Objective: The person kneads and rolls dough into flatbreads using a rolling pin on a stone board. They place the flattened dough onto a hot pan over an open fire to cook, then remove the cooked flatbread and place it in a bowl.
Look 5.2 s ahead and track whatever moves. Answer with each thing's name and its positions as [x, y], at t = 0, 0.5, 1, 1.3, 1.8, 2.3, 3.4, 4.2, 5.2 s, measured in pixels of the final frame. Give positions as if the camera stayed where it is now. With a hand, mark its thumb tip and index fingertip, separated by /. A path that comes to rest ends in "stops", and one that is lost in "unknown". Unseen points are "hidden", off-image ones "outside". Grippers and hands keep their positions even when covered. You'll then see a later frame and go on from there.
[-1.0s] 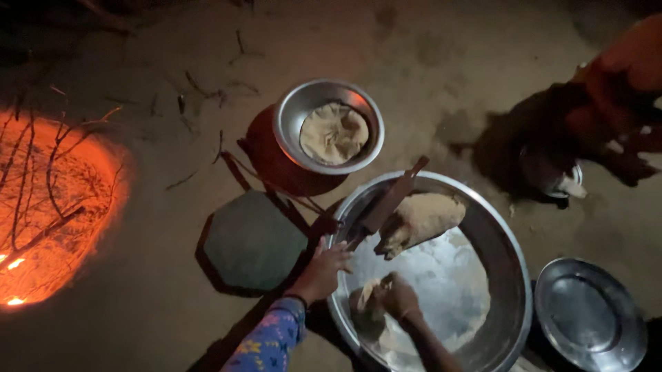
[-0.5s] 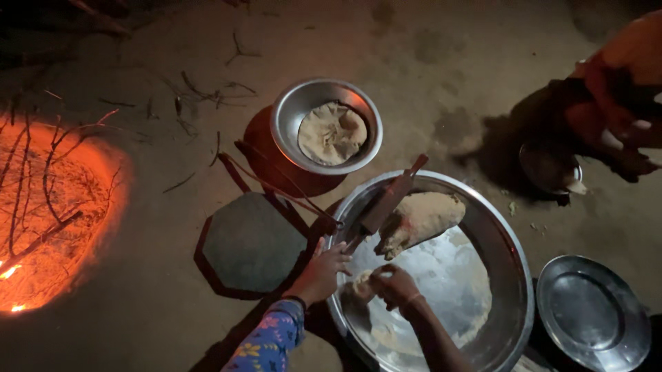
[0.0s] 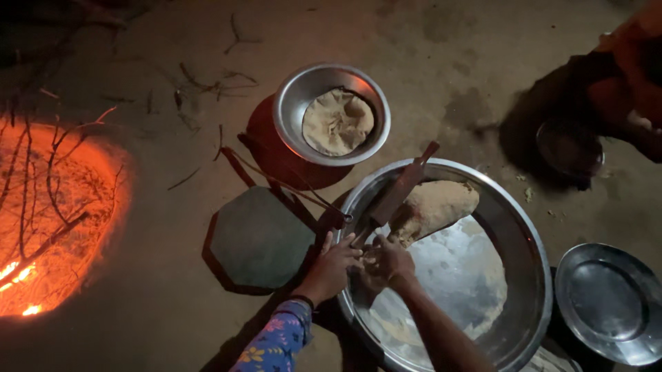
small dough ball: [370, 262] [374, 301] [369, 268] [364, 292] [365, 256] [376, 276] [391, 242] [381, 236] [424, 234]
left hand: [344, 269]/[358, 269] [341, 269]/[358, 272] [339, 270]/[354, 266] [339, 269]/[352, 273] [341, 266]/[357, 251] [339, 272]/[357, 260] [387, 240]/[388, 212] [348, 196]/[371, 197] [435, 209]/[434, 168]
right hand: [373, 257]/[376, 243] [365, 298]/[373, 287] [377, 261]/[378, 245] [374, 296]/[371, 283] [372, 250]/[375, 233] [374, 288]/[376, 270] [423, 221]/[384, 207] [426, 218]/[394, 210] [470, 208]/[430, 165]

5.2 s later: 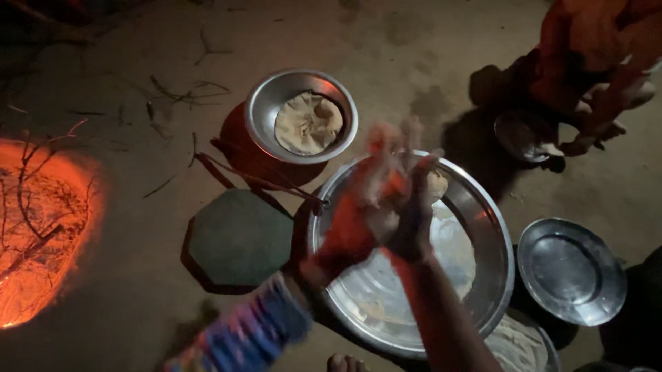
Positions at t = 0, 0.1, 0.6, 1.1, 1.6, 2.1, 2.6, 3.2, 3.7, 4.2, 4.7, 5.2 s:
small dough ball: [393, 207] [411, 217] [456, 217] [480, 211] [452, 205] [470, 187] [409, 186] [430, 198] [382, 194] [369, 223] [304, 230] [260, 215]
left hand: [400, 182]/[397, 145] [428, 210]/[432, 176] [456, 176]/[481, 176] [443, 138]/[472, 134] [416, 118]/[454, 121] [397, 138]/[444, 126] [345, 101]/[387, 74] [375, 131]/[434, 142] [360, 151]/[392, 171] [365, 232]/[367, 221] [302, 220]/[308, 221] [239, 194]/[248, 182]
right hand: [429, 176]/[394, 144] [465, 167]/[432, 142] [530, 193]/[482, 164] [515, 176]/[487, 152] [518, 197]/[474, 146] [479, 182]/[443, 144] [467, 202]/[469, 154] [483, 182]/[421, 150] [393, 202]/[375, 210] [367, 235]/[362, 234] [381, 231]/[384, 212] [380, 247]/[376, 223]

